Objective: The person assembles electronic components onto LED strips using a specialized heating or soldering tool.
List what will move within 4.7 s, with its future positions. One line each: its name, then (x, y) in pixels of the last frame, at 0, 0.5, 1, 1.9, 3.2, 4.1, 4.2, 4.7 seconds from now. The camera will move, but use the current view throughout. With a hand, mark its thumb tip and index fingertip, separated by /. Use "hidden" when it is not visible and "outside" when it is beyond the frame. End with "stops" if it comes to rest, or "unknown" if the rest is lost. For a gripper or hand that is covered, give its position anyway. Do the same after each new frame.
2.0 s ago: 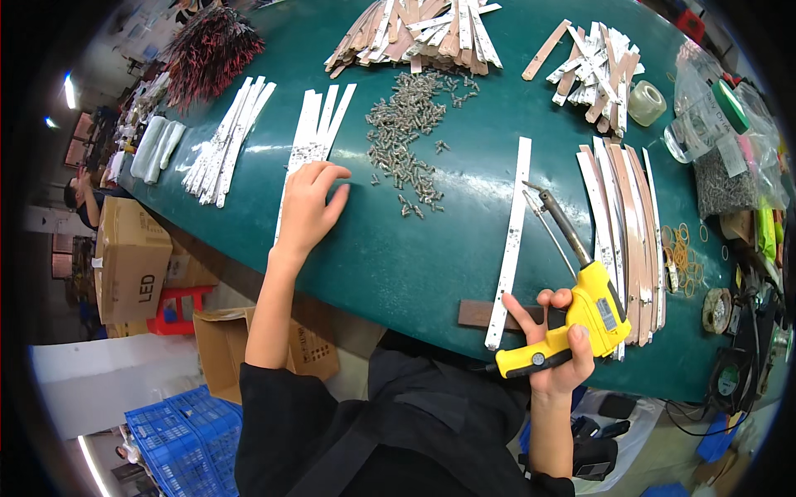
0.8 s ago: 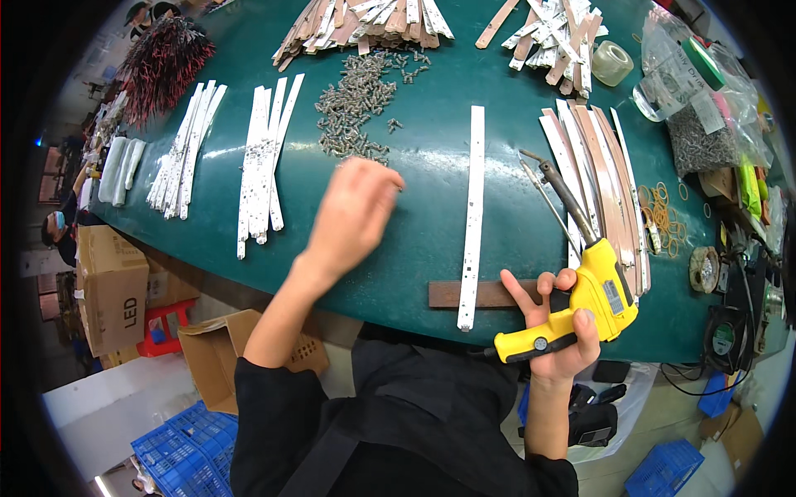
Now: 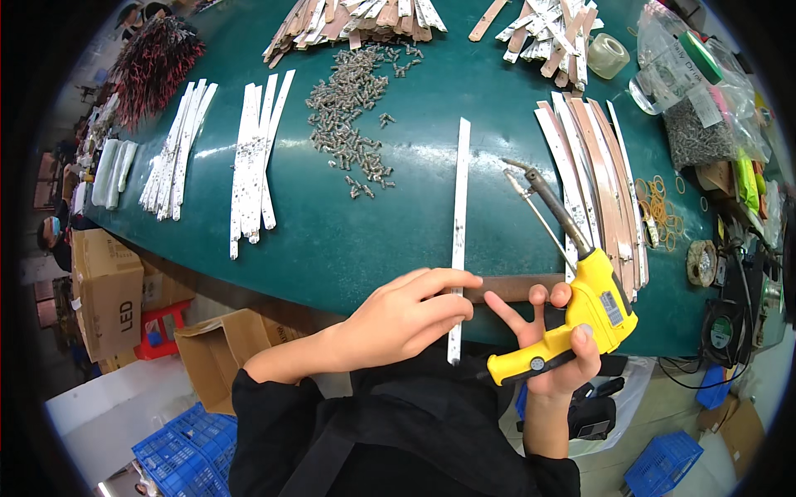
yellow soldering gun: (599, 302) (574, 263) (588, 276) (612, 300) (577, 328) (651, 342) (644, 352) (552, 340)
white LED strip: (459, 240) (462, 243) (462, 243) (461, 243) (461, 243) (461, 243) (457, 235) (424, 250)
white LED strip: hidden hidden hidden hidden hidden (590, 214) (574, 220) (510, 214)
small capacitor: hidden (440, 240) (447, 227) (451, 229) (450, 228) (449, 229) (445, 226) (407, 244)
left hand: (456, 322)/(464, 312) (431, 245)/(438, 233) (439, 230)/(443, 219) (442, 230)/(449, 224) (447, 231)/(449, 221) (449, 311)/(474, 297) (459, 335)/(483, 329) (455, 319)/(476, 319)
right hand: (581, 338)/(566, 283) (561, 298)/(538, 252) unknown

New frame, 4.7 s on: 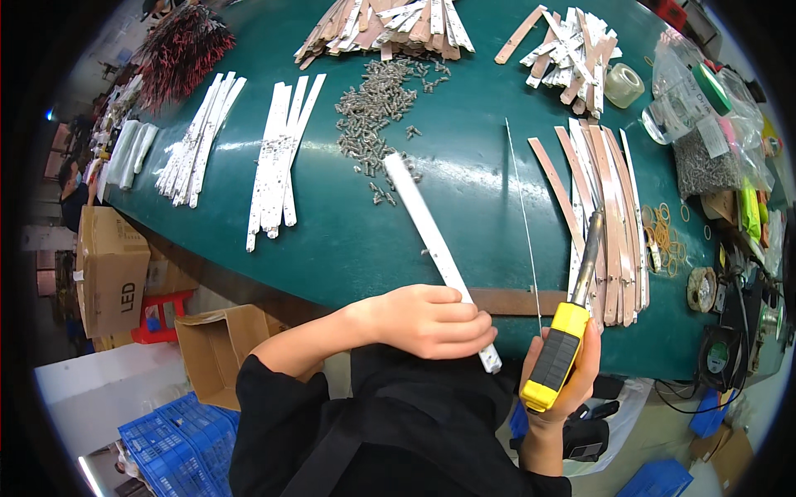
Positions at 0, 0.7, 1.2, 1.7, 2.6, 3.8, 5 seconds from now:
yellow soldering gun: (557, 352) (550, 341) (569, 299) (567, 298) (568, 298) (564, 334) (588, 346)
white LED strip: (442, 258) (279, 156) (276, 163) stops
white LED strip: (526, 230) (478, 254) stops
white LED strip: (570, 221) (570, 221) (570, 221) (570, 221) (570, 221) (570, 221) (550, 235)
left hand: (465, 327)/(485, 328) (278, 201)/(297, 186) (433, 190)/(438, 182) (460, 233)/(464, 223) (459, 245)/(472, 237) (463, 243)/(465, 235) (460, 317)/(480, 319)
right hand: (536, 340)/(589, 322) (504, 362)/(543, 301) (545, 318)/(545, 271) (538, 319)/(544, 269) (541, 318)/(544, 271) (532, 360)/(556, 298) (559, 343)/(610, 313)

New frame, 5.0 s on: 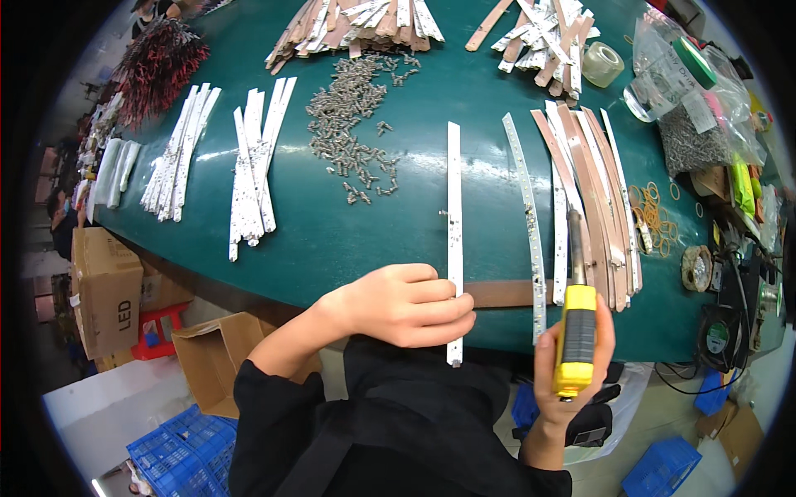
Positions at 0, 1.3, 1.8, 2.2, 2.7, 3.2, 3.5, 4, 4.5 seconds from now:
yellow soldering gun: (577, 335) (580, 316) (571, 282) (579, 288) (604, 329) (612, 330) (583, 286) (568, 290) hidden
white LED strip: (455, 242) (261, 179) stops
white LED strip: (530, 224) (463, 234) (468, 234) (445, 235) (462, 247) stops
left hand: (443, 313)/(463, 314) (396, 162)/(392, 153) (443, 271)/(445, 261) (430, 278)/(433, 268) (459, 277)/(474, 269) (440, 236)/(445, 227) stops
right hand: (547, 334)/(598, 300) (544, 338)/(556, 276) (538, 309)/(545, 246) (549, 329)/(545, 261) (569, 362)/(583, 297) (590, 367)/(598, 302) (563, 326)/(553, 266) (543, 321)/(545, 260) unknown

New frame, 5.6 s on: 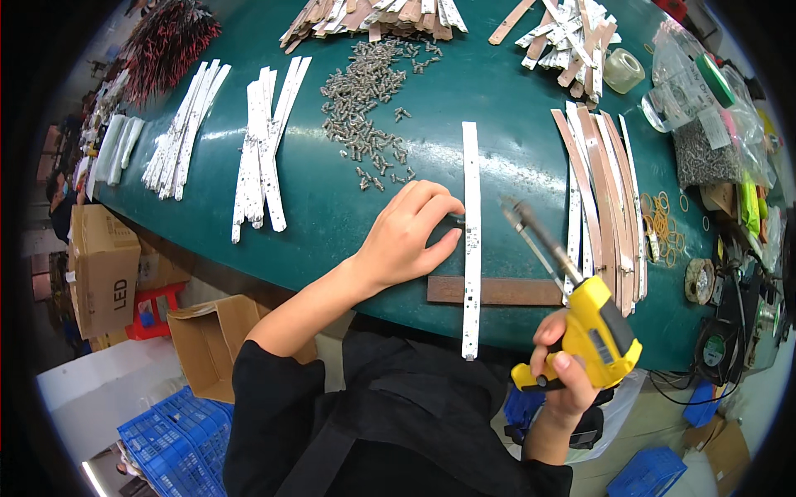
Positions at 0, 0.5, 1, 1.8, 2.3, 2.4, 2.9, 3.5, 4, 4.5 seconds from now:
yellow soldering gun: (597, 329) (566, 321) (577, 332) (616, 338) (511, 360) (484, 356) (585, 320) (578, 284) stops
white LED strip: (473, 240) (473, 240) (473, 240) (473, 240) (388, 169) (343, 134) (287, 150) stops
white LED strip: hidden hidden hidden (588, 223) (529, 228) (518, 209) (480, 232) stops
small capacitor: hidden hidden hidden hidden hidden hidden hidden (411, 181) (459, 218) (468, 222)
left hand: (453, 229)/(459, 213) (456, 227)/(456, 215) (457, 228)/(457, 217) (450, 241)/(464, 228) (395, 257)/(417, 256) (339, 207)/(363, 196) (333, 182)/(351, 168) (409, 187)/(409, 175) (453, 219)/(460, 210) (459, 226)/(465, 214)
right hand: (558, 355)/(574, 294) (530, 346)/(558, 280) (541, 360)/(572, 290) (589, 328)/(646, 316) (507, 351)/(528, 337) (488, 352)/(497, 336) (530, 351)/(553, 282) (548, 311)/(554, 254) (547, 316)/(547, 258) (544, 310)/(548, 252)

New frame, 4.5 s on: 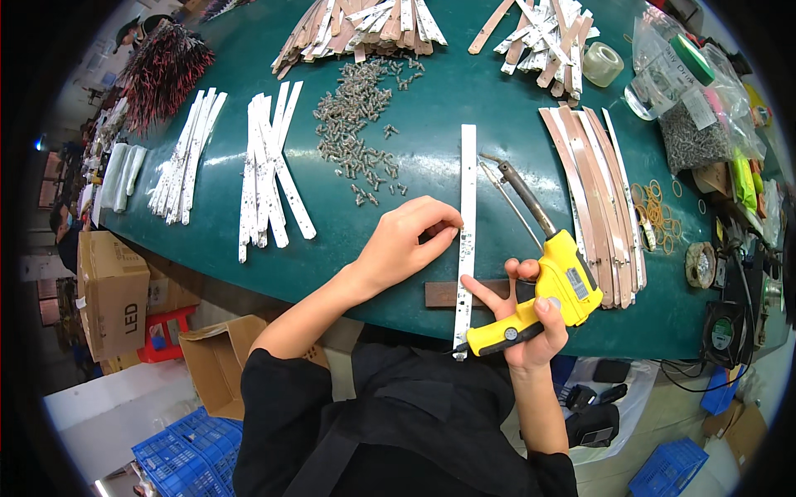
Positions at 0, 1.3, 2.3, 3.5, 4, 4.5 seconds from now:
yellow soldering gun: (567, 280) (575, 285) (560, 323) (588, 334) (605, 314) (636, 316)
left hand: (450, 233)/(455, 222) (446, 238)/(456, 231) (452, 237)/(455, 227) (453, 238)/(457, 228) (440, 271)/(462, 263) (452, 320)/(468, 321)
right hand: (537, 307)/(538, 250) (553, 318)/(549, 262) (525, 350)/(547, 282) (551, 361)/(584, 291) (592, 319)/(639, 284) (616, 311)/(666, 291)

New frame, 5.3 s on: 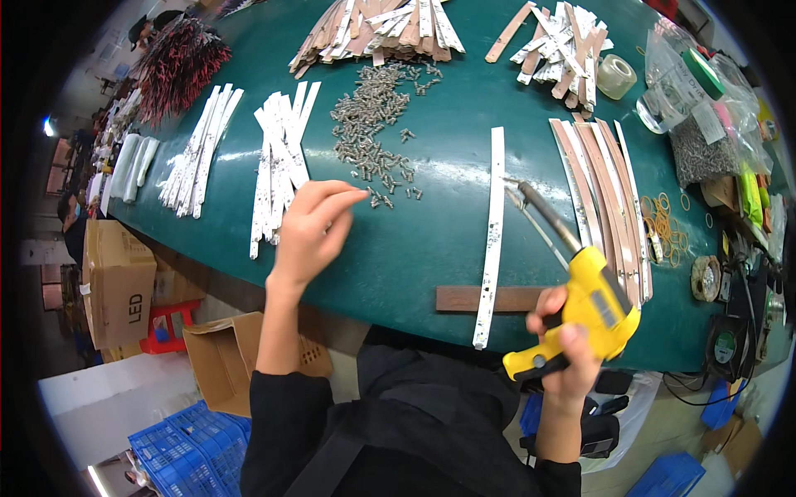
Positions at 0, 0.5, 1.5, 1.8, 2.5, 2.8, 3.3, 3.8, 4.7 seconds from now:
yellow soldering gun: (597, 304) (580, 294) (585, 286) (585, 285) (602, 300) (588, 337) (576, 333) (580, 337) (626, 303)
white LED strip: (494, 236) (486, 243) (488, 253) stops
small capacitor: hidden (408, 194) (479, 236) stops
left hand: (344, 208)/(359, 192) (401, 198)/(403, 186) (471, 237)/(475, 231) (470, 237)/(474, 232) (470, 243)/(476, 237) (470, 245)/(476, 233) (472, 244)/(474, 234) (470, 243)/(473, 234) (469, 336)/(500, 323)
right hand: (561, 329)/(567, 279) (559, 318)/(558, 270) (560, 310)/(558, 257) (559, 310)/(556, 258) (583, 329)/(579, 277) (554, 362)/(580, 295) (542, 358)/(566, 293) (546, 362)/(571, 293) (619, 319)/(659, 276)

